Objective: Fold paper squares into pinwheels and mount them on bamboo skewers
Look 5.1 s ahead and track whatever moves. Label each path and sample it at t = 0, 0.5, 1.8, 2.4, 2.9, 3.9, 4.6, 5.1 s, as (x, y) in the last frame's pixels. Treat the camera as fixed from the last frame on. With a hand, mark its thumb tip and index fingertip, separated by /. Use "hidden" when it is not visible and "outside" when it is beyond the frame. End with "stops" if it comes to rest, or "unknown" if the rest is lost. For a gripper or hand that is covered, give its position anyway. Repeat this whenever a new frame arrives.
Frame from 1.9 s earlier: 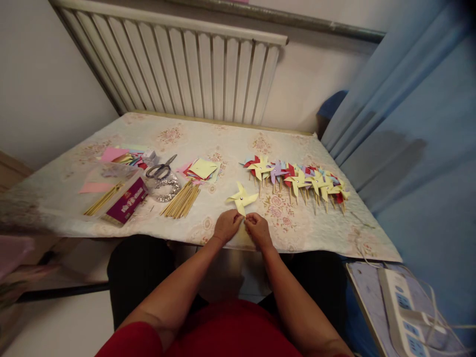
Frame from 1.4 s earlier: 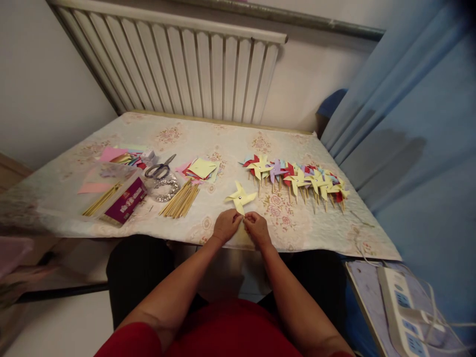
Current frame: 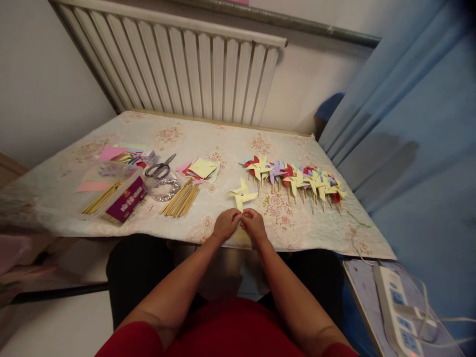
yellow paper pinwheel on a skewer: (242, 194) (243, 193) (252, 195) (257, 199) (257, 199) (260, 208) stops
right hand: (241, 216)/(242, 214) (241, 214)/(243, 212) (271, 209)/(270, 210) stops

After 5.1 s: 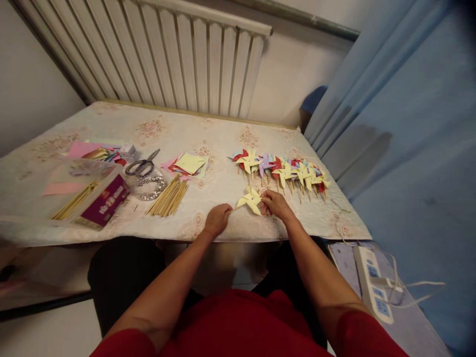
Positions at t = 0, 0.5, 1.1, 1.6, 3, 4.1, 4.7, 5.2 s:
yellow paper pinwheel on a skewer: (251, 201) (249, 196) stops
right hand: (262, 201)/(261, 200) (272, 205)/(269, 203) (266, 209)/(263, 207) stops

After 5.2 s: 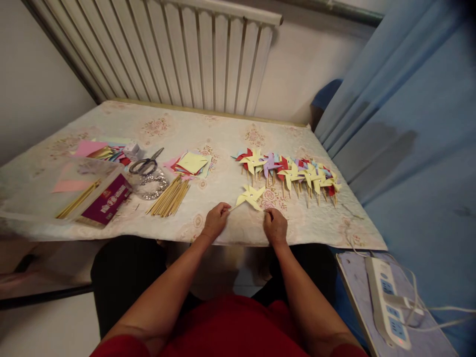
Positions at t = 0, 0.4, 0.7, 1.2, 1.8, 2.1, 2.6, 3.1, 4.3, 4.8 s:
yellow paper pinwheel on a skewer: (251, 196) (249, 195) (246, 191) (248, 192) (235, 191) (232, 191) stops
left hand: (227, 212)/(230, 209) (226, 212)/(229, 207) (227, 211)/(229, 207) (230, 213)/(230, 212) (226, 207)/(226, 206) (225, 204)/(224, 209) (225, 205)/(223, 210) (226, 206)/(224, 211) (228, 207)/(224, 211) (218, 207)/(218, 210)
right hand: (269, 213)/(265, 212) (248, 216)/(244, 215) (233, 210)/(232, 210) (232, 209)/(233, 212) (229, 214)/(231, 215) stops

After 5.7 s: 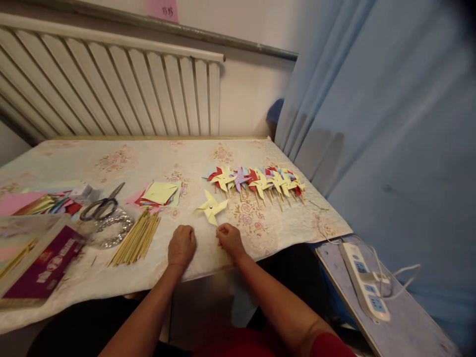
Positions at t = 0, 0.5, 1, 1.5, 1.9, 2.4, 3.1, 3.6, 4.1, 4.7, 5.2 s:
yellow paper pinwheel on a skewer: (211, 207) (241, 188) (245, 182) stops
left hand: (192, 231)/(193, 234) (192, 231)/(193, 235) (191, 231)/(193, 235) (191, 231)/(193, 235) (192, 231)/(194, 234) (192, 231)/(193, 234) (191, 233)/(194, 235) (191, 234)/(194, 237) (190, 242)/(193, 244) (186, 240)/(189, 243) (180, 237)/(184, 238)
right hand: (218, 233)/(218, 233) (249, 209)/(246, 211) (250, 203)/(246, 203) (249, 202)/(246, 202) (249, 203)/(246, 202) (248, 202)/(246, 202) (252, 204)/(250, 203) (244, 215)/(242, 214) (234, 220)/(234, 218) (229, 220)/(230, 218) (206, 220)/(207, 221)

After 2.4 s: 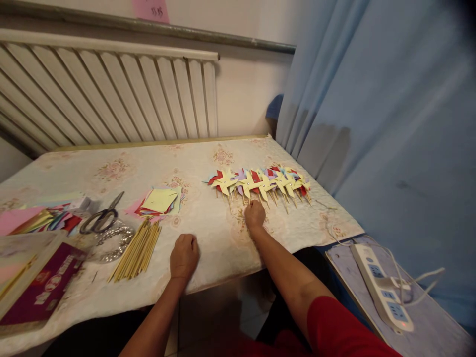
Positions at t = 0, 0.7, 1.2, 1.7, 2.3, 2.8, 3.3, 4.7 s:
left hand: (194, 240)/(196, 243) (193, 242)/(196, 244) (193, 243)/(197, 246) (193, 251)/(196, 254) (189, 250)/(192, 253) (183, 247)/(186, 248) (176, 243)/(177, 245) (175, 244)/(174, 247)
right hand: (251, 205)/(250, 205) (255, 207)/(253, 206) (248, 220)/(246, 219) (238, 225)/(238, 223) (233, 226)/(234, 223) (208, 227)/(210, 227) (169, 214)/(167, 211) (167, 198)/(166, 201)

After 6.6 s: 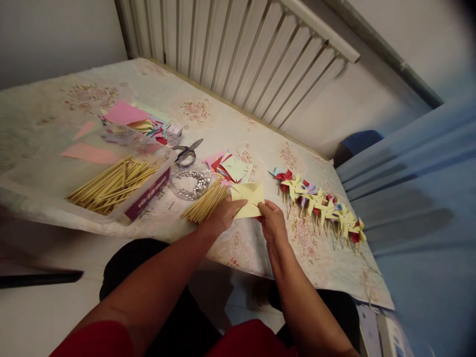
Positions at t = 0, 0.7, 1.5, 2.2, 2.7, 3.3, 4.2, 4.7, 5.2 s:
yellow paper square with diagonal cuts: (248, 199) (249, 201) (248, 201) (249, 202) (251, 205) (264, 203) (262, 202) stops
left hand: (250, 201)/(252, 192) (249, 200)/(253, 193) (248, 201)/(250, 195) (250, 203)/(251, 195) (253, 206)/(255, 201) (250, 202)/(250, 189) (256, 212)/(253, 212) (253, 209)/(251, 212) (252, 209)/(249, 211)
right hand: (258, 202)/(256, 202) (255, 202)/(254, 203) (253, 203)/(252, 204) (253, 205)/(252, 205) (254, 204)/(252, 203) (268, 203)/(269, 199) (263, 205)/(263, 201) (261, 206)/(260, 203) (259, 206)/(258, 204)

